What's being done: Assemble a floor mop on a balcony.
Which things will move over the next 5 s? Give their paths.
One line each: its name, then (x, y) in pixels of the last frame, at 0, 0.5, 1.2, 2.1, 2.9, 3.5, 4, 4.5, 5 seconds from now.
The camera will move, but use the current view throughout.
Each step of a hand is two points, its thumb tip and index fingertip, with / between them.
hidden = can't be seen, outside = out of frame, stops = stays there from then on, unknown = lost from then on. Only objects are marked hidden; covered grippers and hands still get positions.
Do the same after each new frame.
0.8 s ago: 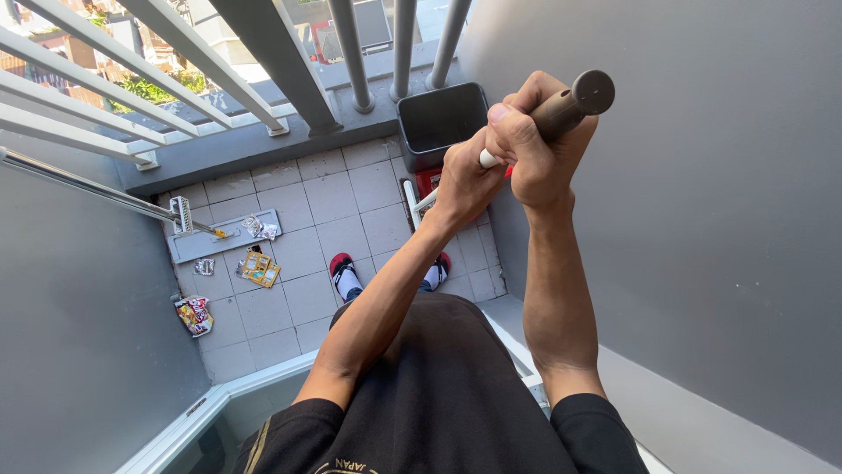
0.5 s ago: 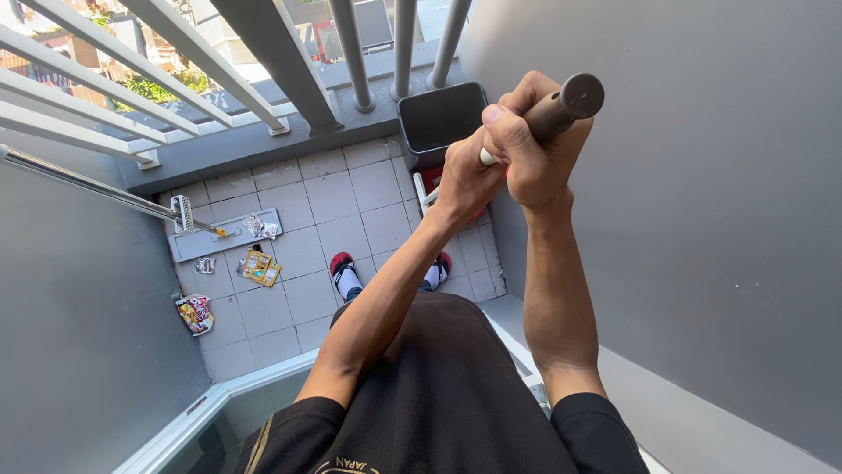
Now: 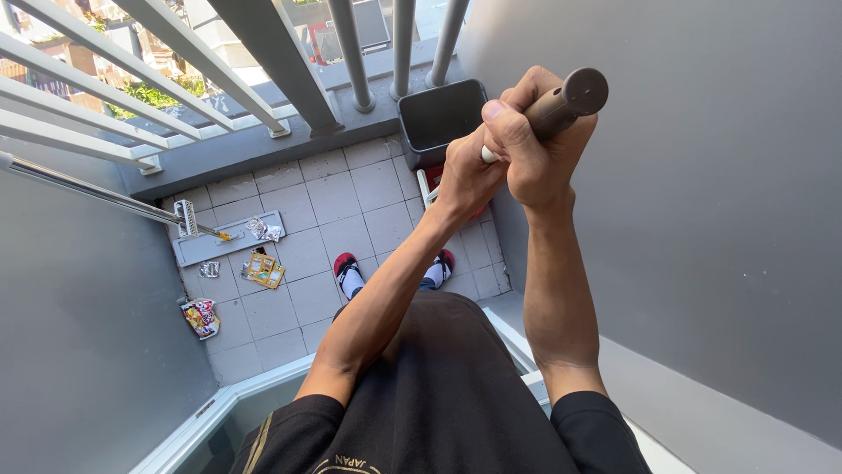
white broom with brown grip: (489, 154) (466, 159) (398, 157) (424, 179) (425, 187) (409, 253) (462, 327) (528, 372) (593, 399)
left hand: (518, 147)/(509, 145) (499, 155)/(491, 152) (437, 157)/(438, 144) (433, 197)/(439, 154) (430, 212)/(433, 170) (405, 272)/(440, 237) (445, 330)/(479, 320) (500, 368)/(529, 360) (556, 390)/(585, 384)
right hand: (498, 105)/(512, 130) (470, 108)/(482, 133) (372, 105)/(400, 102) (409, 176)/(440, 128) (408, 177)/(444, 152) (412, 253)/(461, 241) (470, 335)/(520, 335) (521, 375)/(553, 375) (592, 402)/(620, 399)

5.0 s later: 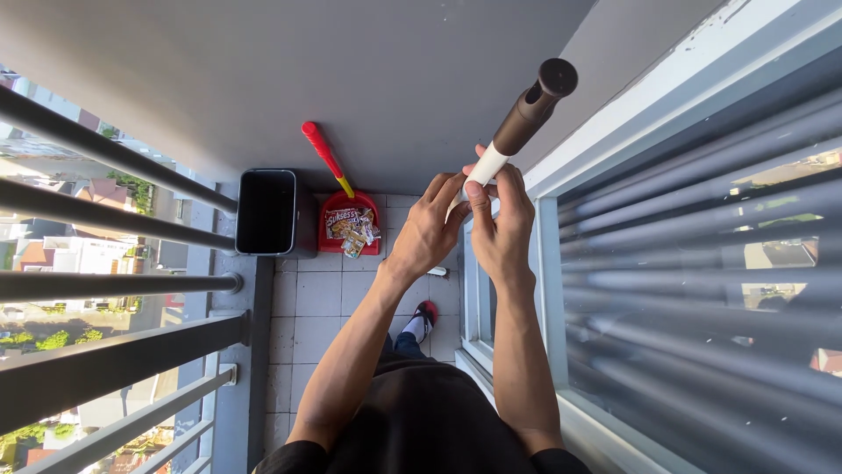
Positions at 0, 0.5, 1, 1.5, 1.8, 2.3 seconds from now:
white broom with brown grip: (478, 176) (496, 140) (500, 97) (495, 76) (497, 62) (498, 53)
left hand: (471, 203)/(471, 177) (488, 162)/(491, 137) (496, 120)/(497, 94) (490, 100)/(490, 73) (490, 94)/(491, 68) (496, 81)/(493, 36)
right hand: (470, 180)/(477, 155) (494, 131)/(502, 104) (505, 80)/(511, 57) (498, 58)/(505, 39) (496, 51)/(515, 21) (498, 52)/(524, 14)

